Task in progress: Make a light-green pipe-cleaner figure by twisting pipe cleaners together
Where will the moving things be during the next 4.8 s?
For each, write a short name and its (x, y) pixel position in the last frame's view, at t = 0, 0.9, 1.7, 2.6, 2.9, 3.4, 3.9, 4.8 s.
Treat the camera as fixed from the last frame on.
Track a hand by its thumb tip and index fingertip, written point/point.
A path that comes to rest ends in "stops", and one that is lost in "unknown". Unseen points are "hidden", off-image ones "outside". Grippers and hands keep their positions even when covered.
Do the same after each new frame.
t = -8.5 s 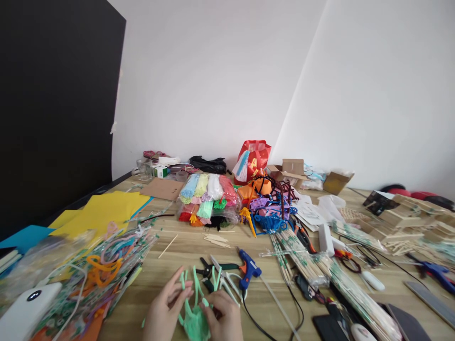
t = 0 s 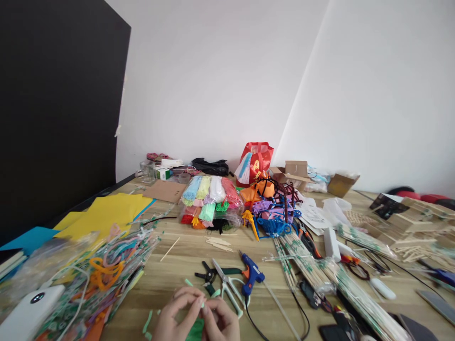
light-green pipe-cleaner figure: (196, 327) (197, 281) (201, 287) (196, 309) (196, 311) (197, 313) (195, 313) (198, 317)
left hand: (202, 300)/(202, 312) (205, 268)/(207, 270) (204, 280)/(206, 279) (204, 283)/(207, 285) (206, 281)/(207, 281) (204, 283)/(206, 290) (202, 288)/(203, 294) (199, 290)/(205, 296)
right hand: (204, 305)/(198, 313) (205, 271)/(198, 275) (204, 280)/(200, 288) (207, 285)/(204, 298) (207, 286)/(202, 296) (206, 288)/(203, 298) (208, 289)/(203, 300) (206, 291)/(204, 306)

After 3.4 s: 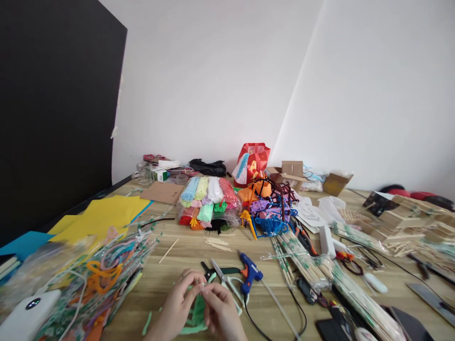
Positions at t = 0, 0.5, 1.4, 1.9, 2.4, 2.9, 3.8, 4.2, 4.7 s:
left hand: (203, 283)/(205, 289) (201, 288)/(202, 294) (199, 290)/(204, 296) (203, 292)/(210, 299) (204, 297)/(209, 300) (200, 304)/(203, 310) (199, 299)/(207, 305) (199, 303)/(204, 306) (206, 299)/(213, 293)
right hand: (206, 288)/(203, 298) (207, 289)/(202, 300) (206, 291)/(204, 305) (210, 292)/(209, 305) (209, 294)/(205, 305) (205, 301)/(203, 320) (204, 300)/(204, 311) (206, 301)/(203, 311) (211, 294)/(206, 307)

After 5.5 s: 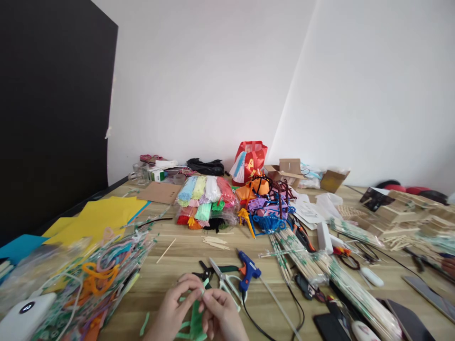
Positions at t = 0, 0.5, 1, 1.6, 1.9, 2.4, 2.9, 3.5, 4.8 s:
left hand: (200, 290)/(203, 296) (204, 294)/(206, 296) (203, 290)/(202, 301) (199, 299)/(203, 307) (205, 296)/(208, 298) (202, 298)/(202, 305) (194, 304)/(198, 313) (202, 304)/(204, 310) (202, 301)/(209, 288)
right hand: (205, 292)/(200, 308) (207, 292)/(204, 308) (207, 292)/(203, 311) (204, 300)/(200, 309) (206, 298)/(202, 305) (204, 301)/(201, 309) (197, 307)/(197, 314) (198, 304)/(198, 310) (201, 300)/(199, 304)

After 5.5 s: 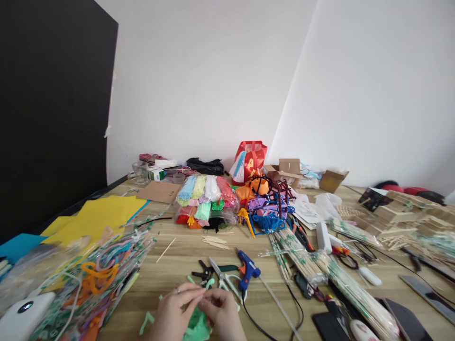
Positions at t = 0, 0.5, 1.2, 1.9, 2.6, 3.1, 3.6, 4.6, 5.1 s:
light-green pipe-cleaner figure: (197, 324) (196, 322) (196, 322) (197, 321) (197, 321) (200, 311) (199, 297) (191, 308) (187, 313)
left hand: (203, 293)/(208, 294) (202, 292)/(208, 287) (198, 295)/(205, 292) (197, 298)/(204, 290) (198, 297)/(203, 283) unknown
right hand: (198, 298)/(197, 304) (199, 297)/(197, 301) (198, 297)/(196, 302) (197, 298)/(196, 300) (200, 298)/(199, 300) (204, 294)/(202, 296) (200, 304)/(198, 300) (191, 306)/(188, 316) (189, 305)/(184, 315)

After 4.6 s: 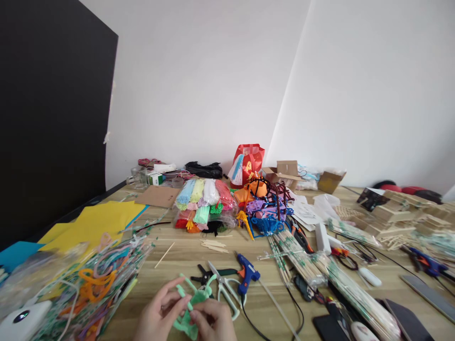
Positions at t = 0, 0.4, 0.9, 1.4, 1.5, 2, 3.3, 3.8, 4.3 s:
light-green pipe-cleaner figure: (190, 313) (186, 318) (186, 326) stops
left hand: (188, 297)/(189, 283) (188, 305)/(193, 293) (190, 310)/(195, 306) (196, 313)/(200, 314) (196, 313)/(200, 310) (194, 309)/(197, 304) (193, 303)/(194, 296) (191, 307)/(194, 303) (195, 305)/(196, 314)

